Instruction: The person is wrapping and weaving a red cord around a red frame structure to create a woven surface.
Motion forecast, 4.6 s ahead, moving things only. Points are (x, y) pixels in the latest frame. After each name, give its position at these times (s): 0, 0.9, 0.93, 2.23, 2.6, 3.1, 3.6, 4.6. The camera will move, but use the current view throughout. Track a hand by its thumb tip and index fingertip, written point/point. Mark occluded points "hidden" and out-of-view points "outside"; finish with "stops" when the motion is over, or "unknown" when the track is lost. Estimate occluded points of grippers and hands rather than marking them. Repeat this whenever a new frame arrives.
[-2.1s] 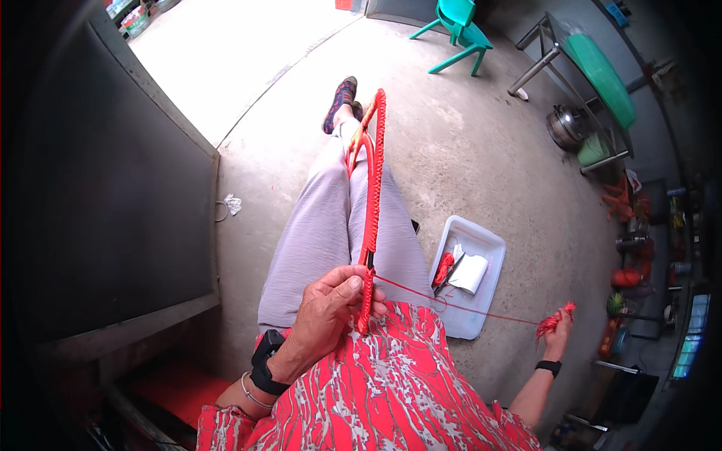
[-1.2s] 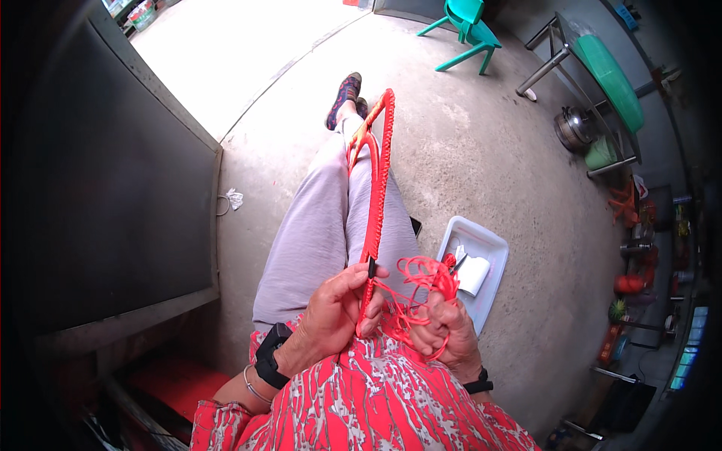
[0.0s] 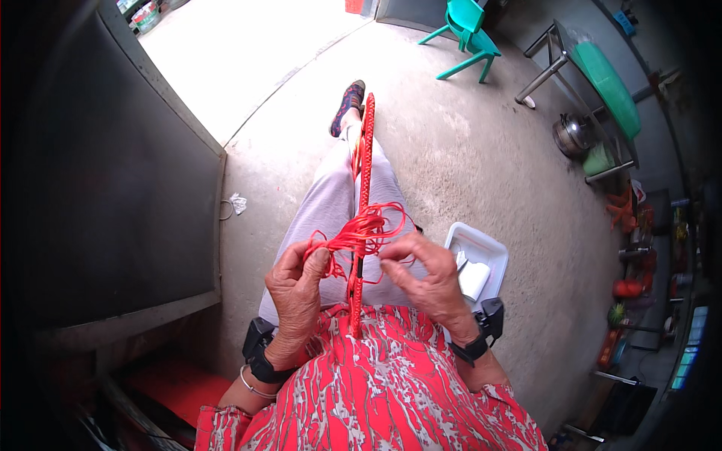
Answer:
red cord-wrapped hanger frame: (363, 205) (364, 215) (365, 214) (382, 214) (384, 213) (373, 214) (359, 215) (359, 215)
bundle of red cord: (355, 235) (417, 263) (439, 260) (453, 276) (358, 300) (482, 221) (351, 300) (498, 242)
left hand: (322, 249)/(323, 244) (357, 288)/(360, 287) (359, 286)/(364, 283) (375, 285)/(382, 269) (380, 301)/(378, 265) (354, 257)/(352, 258) (329, 266)/(328, 269) (302, 264)/(311, 266)
right hand: (390, 267)/(391, 253) (439, 265)/(437, 257) (453, 259)/(450, 250) (420, 293)/(424, 310) (352, 332)/(357, 320) (462, 233)/(468, 229) (370, 300)/(368, 296) (523, 246)/(508, 220)

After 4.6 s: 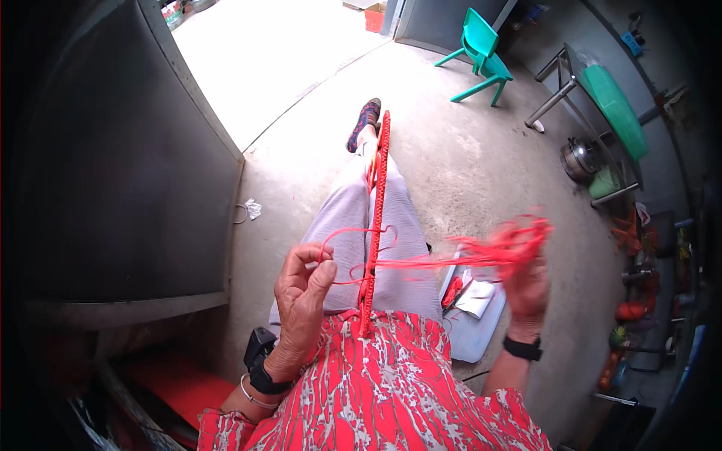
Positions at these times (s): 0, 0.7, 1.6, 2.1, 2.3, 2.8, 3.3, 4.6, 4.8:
red cord-wrapped hanger frame: (377, 222) (396, 220) (394, 221) (386, 193) (386, 193) (367, 202) (382, 210) (409, 223) (411, 223)
bundle of red cord: (508, 250) (451, 265) (454, 288) (346, 233) (361, 225) (364, 234) (365, 242) (427, 273) (455, 282)
left hand: (323, 260)/(330, 264) (379, 263)/(395, 267) (376, 275)/(387, 283) (355, 242)/(342, 208) (345, 239)/(349, 234) (350, 261)/(352, 260) (371, 284)/(374, 281) (394, 282)/(400, 276) (396, 283)/(403, 276)
right hand: (531, 254)/(517, 230) (461, 275)/(445, 261) (455, 291)/(459, 308) (365, 241)/(364, 225) (374, 228)/(378, 214) (379, 281)/(374, 276) (380, 284)/(375, 271) (427, 279)/(411, 278) (443, 290)/(442, 305)

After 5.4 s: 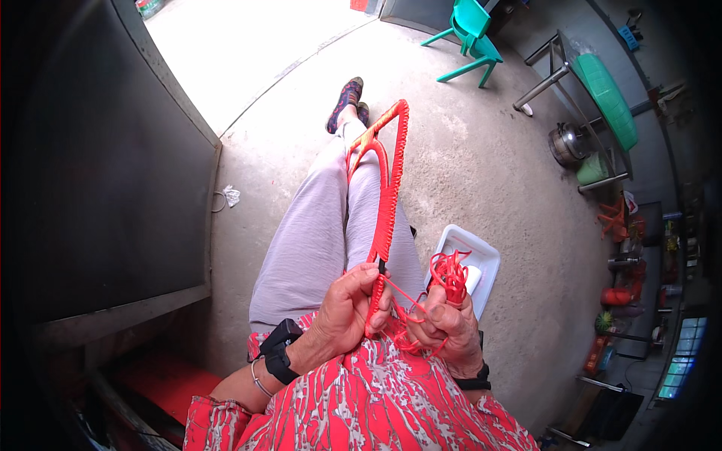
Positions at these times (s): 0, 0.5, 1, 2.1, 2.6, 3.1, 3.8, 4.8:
red cord-wrapped hanger frame: (386, 215) (372, 215) (361, 212) (361, 212) (361, 212) (361, 212) (395, 216) (405, 220)
bundle of red cord: (451, 284) (440, 236) (423, 257) (503, 244) (352, 279) (344, 265) (548, 294) (433, 273)
left hand: (371, 272)/(385, 275) (360, 273)/(355, 250) (325, 251)/(329, 258) (355, 234)/(365, 233) (337, 282)/(341, 284) (333, 268)/(331, 270) (374, 274)/(392, 271) (387, 273)/(409, 274)
right hand: (436, 306)/(438, 324) (413, 269)/(416, 276) (433, 268)/(435, 257) (496, 254)/(505, 246) (359, 283)/(363, 268) (348, 280)/(351, 255) (556, 284)/(555, 291) (433, 284)/(432, 299)

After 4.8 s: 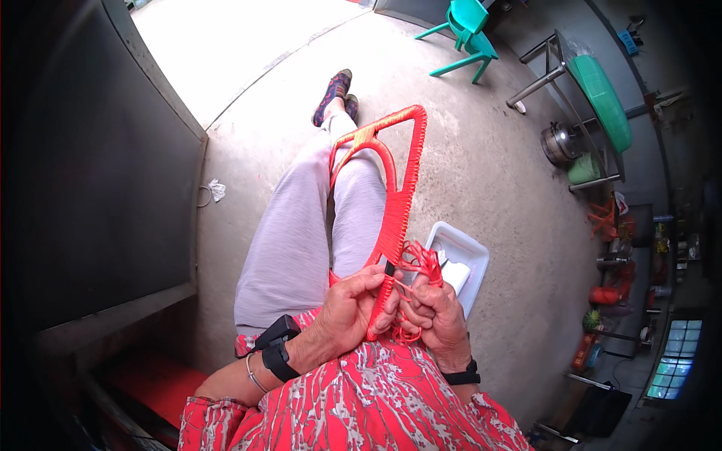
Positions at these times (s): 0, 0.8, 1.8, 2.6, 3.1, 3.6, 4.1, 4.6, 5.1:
red cord-wrapped hanger frame: (396, 218) (395, 202) (394, 171) (352, 197) (364, 209) (373, 213) (388, 214) (400, 214) (379, 212)
bundle of red cord: (424, 273) (423, 265) (312, 210) (336, 234) (380, 269) (539, 283) (442, 272) (406, 291) (451, 295)
left hand: (377, 272)/(399, 273) (357, 268)/(369, 280) (281, 215)/(284, 201) (332, 260)/(328, 265) (337, 276)/(340, 275) (358, 273)/(375, 267) (374, 275)/(386, 269) (388, 275)/(394, 263) (361, 275)/(380, 280)
right hand: (424, 284)/(424, 299) (421, 273)/(411, 271) (364, 248)/(382, 209) (353, 279)/(349, 264) (396, 279)/(397, 266) (571, 267)/(568, 271) (426, 281)/(410, 260) (378, 326)/(383, 331) (405, 323)/(402, 329)

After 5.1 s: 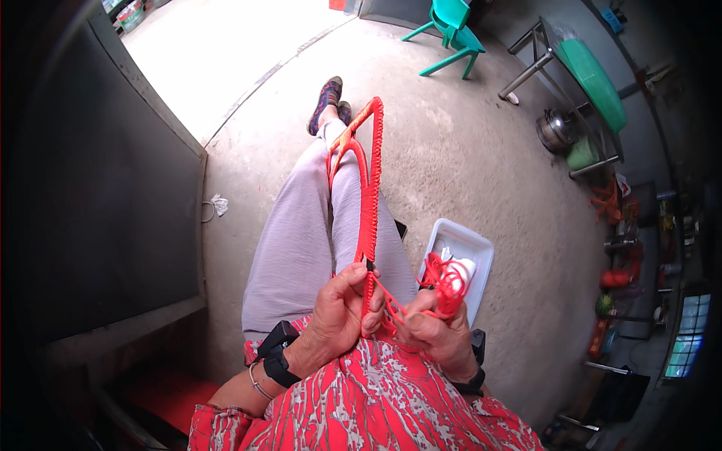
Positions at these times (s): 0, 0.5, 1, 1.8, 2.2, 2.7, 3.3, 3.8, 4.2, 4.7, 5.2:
red cord-wrapped hanger frame: (369, 214) (352, 215) (341, 212) (346, 217) (346, 217) (369, 215) (374, 214) (377, 215) (381, 216) (370, 214) (339, 210)
bundle of red cord: (447, 290) (416, 234) (423, 256) (318, 269) (320, 269) (544, 261) (396, 272) (418, 269) (410, 269) (413, 277) (328, 231)
left hand: (358, 277)/(377, 280) (351, 279)/(342, 254) (313, 258)/(316, 265) (290, 268)/(292, 275) (306, 273)/(300, 273) (333, 266)/(360, 268) (357, 262)/(377, 269) (363, 266)/(379, 271) (367, 267)/(382, 269) (359, 270)/(373, 285) (300, 246)/(287, 214)
right hand: (403, 321)/(401, 326) (382, 275)/(386, 280) (428, 291)/(418, 273) (356, 279)/(358, 260) (349, 282)/(340, 264) (575, 252)/(567, 256) (391, 283)/(380, 280) (421, 279)/(413, 282) (401, 279)/(398, 283) (410, 288)/(415, 309) (361, 235)/(349, 214)

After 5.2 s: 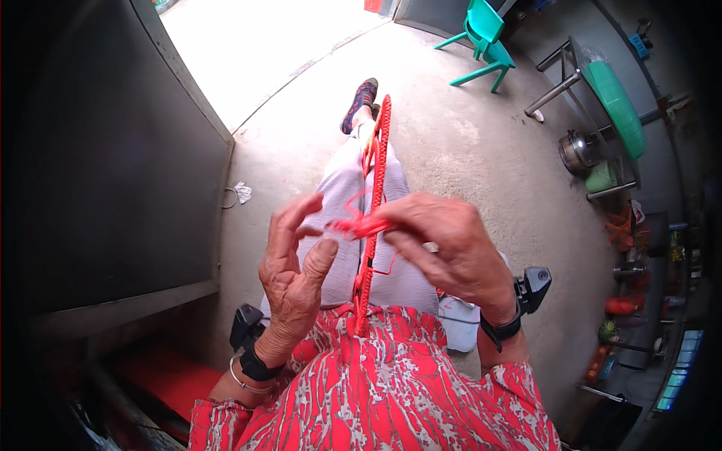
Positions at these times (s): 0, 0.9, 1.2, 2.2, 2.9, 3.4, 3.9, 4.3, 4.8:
red cord-wrapped hanger frame: (376, 206) (358, 216) (364, 213) (396, 217) (404, 217) (407, 215) (399, 215) (396, 215) (391, 214)
bundle of red cord: (363, 225) (355, 229) (357, 258) (558, 269) (438, 265) (408, 264) (453, 262) (423, 271) (431, 246)
left hand: (332, 238)/(322, 206) (331, 256)/(334, 254) (353, 281)/(355, 278) (385, 273)/(397, 265) (394, 278)/(400, 259) (396, 279)/(400, 258) (387, 277)/(399, 272) (382, 268)/(392, 273) (400, 284)/(398, 274)
right hand: (394, 233)/(386, 211) (366, 286)/(360, 277) (369, 285)/(360, 269) (579, 264)/(566, 273) (427, 278)/(415, 263) (394, 288)/(385, 282) (439, 285)/(433, 294) (406, 296)/(399, 309) (415, 284)/(413, 275)

